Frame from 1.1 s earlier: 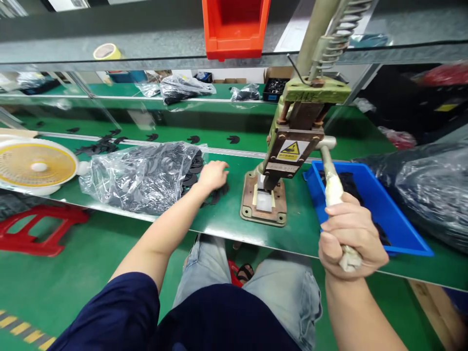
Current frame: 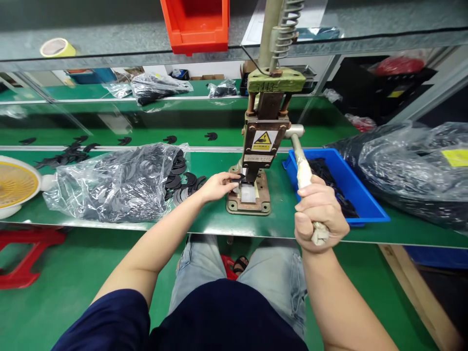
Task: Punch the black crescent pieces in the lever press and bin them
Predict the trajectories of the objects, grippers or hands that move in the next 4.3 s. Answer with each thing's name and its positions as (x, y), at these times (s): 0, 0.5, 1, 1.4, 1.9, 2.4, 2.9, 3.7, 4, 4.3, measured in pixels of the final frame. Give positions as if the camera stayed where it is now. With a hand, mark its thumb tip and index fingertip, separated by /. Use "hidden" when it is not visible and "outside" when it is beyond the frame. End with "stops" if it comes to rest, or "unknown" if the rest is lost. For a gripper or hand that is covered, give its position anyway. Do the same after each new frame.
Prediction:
black crescent piece: hidden hidden hidden hidden (193, 174) (206, 181) (220, 183) (238, 177) stops
left hand: (239, 184)/(239, 178) (247, 180)/(238, 181) (245, 182)/(246, 181) (194, 171)/(184, 170) (198, 177)/(194, 174) (213, 179)/(206, 175) (223, 184)/(214, 181) (244, 179)/(236, 180) stops

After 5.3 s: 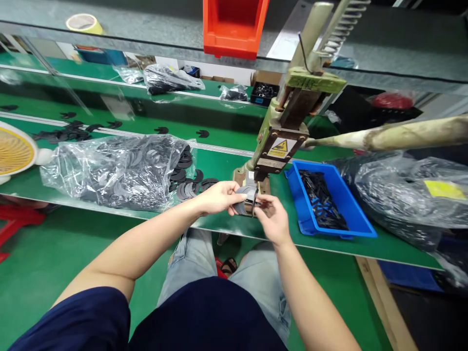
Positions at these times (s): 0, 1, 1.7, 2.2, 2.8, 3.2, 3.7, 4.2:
black crescent piece: (245, 199) (255, 215) (224, 158) (245, 142) stops
thin black plastic strip: hidden hidden hidden hidden hidden hidden (343, 204) (271, 228)
left hand: (253, 196)/(239, 198) (253, 208)/(241, 214) (220, 163)/(219, 166) (237, 151)/(238, 146) (216, 201)/(214, 189) (213, 199)/(211, 191) (234, 205)/(235, 196) (270, 234)/(273, 228)
right hand: (257, 207)/(261, 198) (252, 221)/(250, 217) (274, 214)/(273, 206) (275, 214)/(273, 210) (318, 198)/(331, 199) (308, 210)/(319, 214) (343, 205)/(341, 203) (278, 234)/(278, 229)

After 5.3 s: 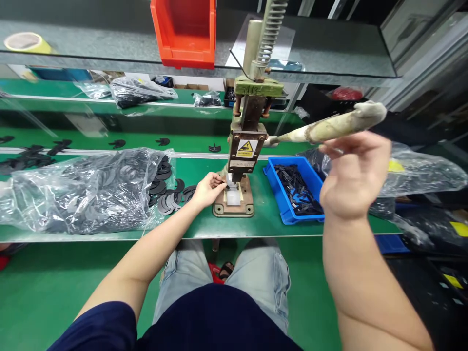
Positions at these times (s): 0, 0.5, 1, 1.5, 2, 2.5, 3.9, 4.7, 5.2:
press lever handle: (328, 129) (290, 171) (278, 176) (278, 177) (280, 177) (280, 177) (278, 176) stops
black crescent piece: hidden hidden hidden (195, 187) (218, 185) (227, 188) hidden hidden hidden
black crescent piece: hidden hidden hidden hidden hidden hidden (198, 178) (221, 180) (224, 180)
left hand: (227, 185)/(222, 182) (229, 189)/(232, 188) (183, 177)/(180, 176) (193, 192)/(191, 187) (223, 184)/(215, 186) (234, 185)/(227, 185) (195, 182)/(197, 180) (225, 182)/(223, 186) (228, 184)/(226, 187)
right hand: (344, 159)/(352, 137) (287, 188)/(295, 202) (274, 206)/(279, 213) (274, 207)/(278, 213) (275, 207)/(278, 214) (277, 209)/(279, 215) (274, 206)/(278, 213) stops

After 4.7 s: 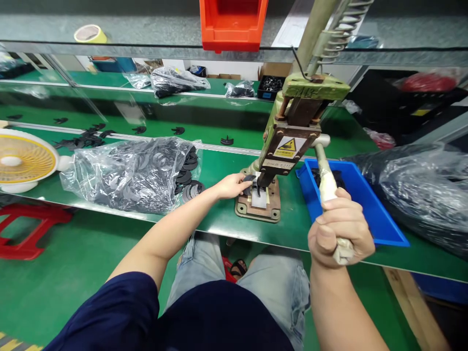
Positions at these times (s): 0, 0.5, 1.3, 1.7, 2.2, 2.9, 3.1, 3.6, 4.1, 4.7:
press lever handle: (328, 187) (329, 185) (430, 131) stops
black crescent piece: (249, 179) (253, 179) (244, 195) (249, 218) (252, 220) (250, 230) (230, 174) (254, 136) (249, 143) (249, 143)
left hand: (252, 182)/(249, 185) (255, 184)/(251, 187) (251, 189)/(241, 196) (257, 211)/(245, 219) (254, 213)/(245, 215) (257, 217)/(251, 220) (235, 174)/(229, 181) (251, 138)/(249, 132) (227, 200)/(229, 191) (226, 211)/(226, 204)
right hand: (321, 224)/(324, 231) (325, 224)/(326, 233) (291, 194)/(299, 182) (255, 217)/(256, 214) (258, 223)/(255, 217) (261, 230)/(259, 222) (284, 220)/(284, 210) (289, 218)/(288, 214) (309, 216)/(306, 212) (324, 209)/(340, 216)

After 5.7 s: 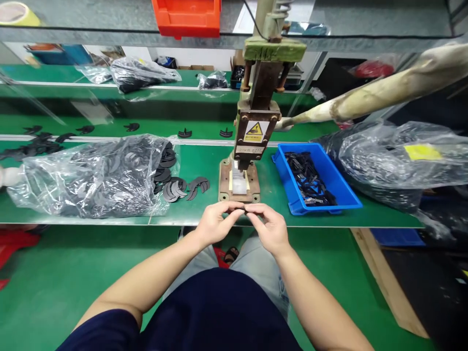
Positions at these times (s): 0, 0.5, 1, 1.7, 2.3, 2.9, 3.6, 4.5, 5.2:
press lever handle: (369, 98) (369, 98) (369, 98) (357, 103) (294, 162) stops
thin black plastic strip: (242, 208) (241, 214) (240, 218) (238, 172) (236, 172) hidden hidden hidden hidden
black crescent piece: hidden hidden hidden hidden hidden (201, 181) (219, 176) (233, 174) (235, 177)
left hand: (241, 212)/(244, 207) (239, 219)/(242, 212) (237, 223)/(242, 216) (231, 177)/(237, 175) (227, 174)/(234, 173) (202, 188)/(200, 176) (223, 171)/(219, 175) (241, 173)/(230, 172) (241, 172)/(237, 170)
right hand: (250, 214)/(247, 208) (250, 217)/(246, 212) (250, 223)/(244, 215) (363, 91)/(351, 93) (285, 197)/(290, 204) stops

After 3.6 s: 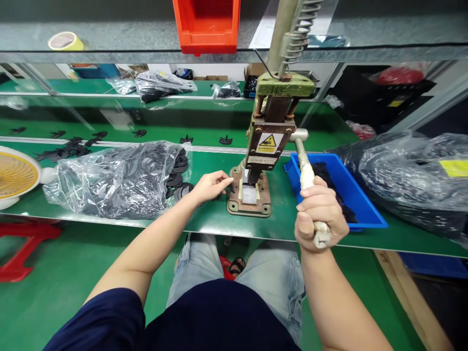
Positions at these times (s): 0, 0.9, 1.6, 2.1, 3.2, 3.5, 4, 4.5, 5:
press lever handle: (307, 176) (307, 178) (306, 177) (308, 176) (308, 178) (308, 177) (307, 176) (308, 178) (325, 174)
black crescent piece: (228, 184) (242, 183) (244, 186) hidden hidden hidden hidden hidden hidden
black crescent piece: hidden hidden hidden (213, 190) (219, 179) (228, 184) (239, 175) (241, 179) (242, 182)
left hand: (233, 180)/(229, 184) (250, 183)/(240, 181) (251, 182)/(247, 179) (213, 196)/(219, 185) (211, 180)/(218, 174) (226, 187)/(227, 186) (242, 179)/(236, 182) (245, 181)/(237, 182) (245, 181)/(241, 184)
right hand: (299, 212)/(302, 219) (300, 214)/(304, 220) (300, 210)/(303, 218) (301, 210)/(303, 217) (300, 210)/(303, 217) (299, 210)/(303, 217) (297, 211)/(304, 219) (299, 211)/(306, 218) (326, 193)/(334, 185)

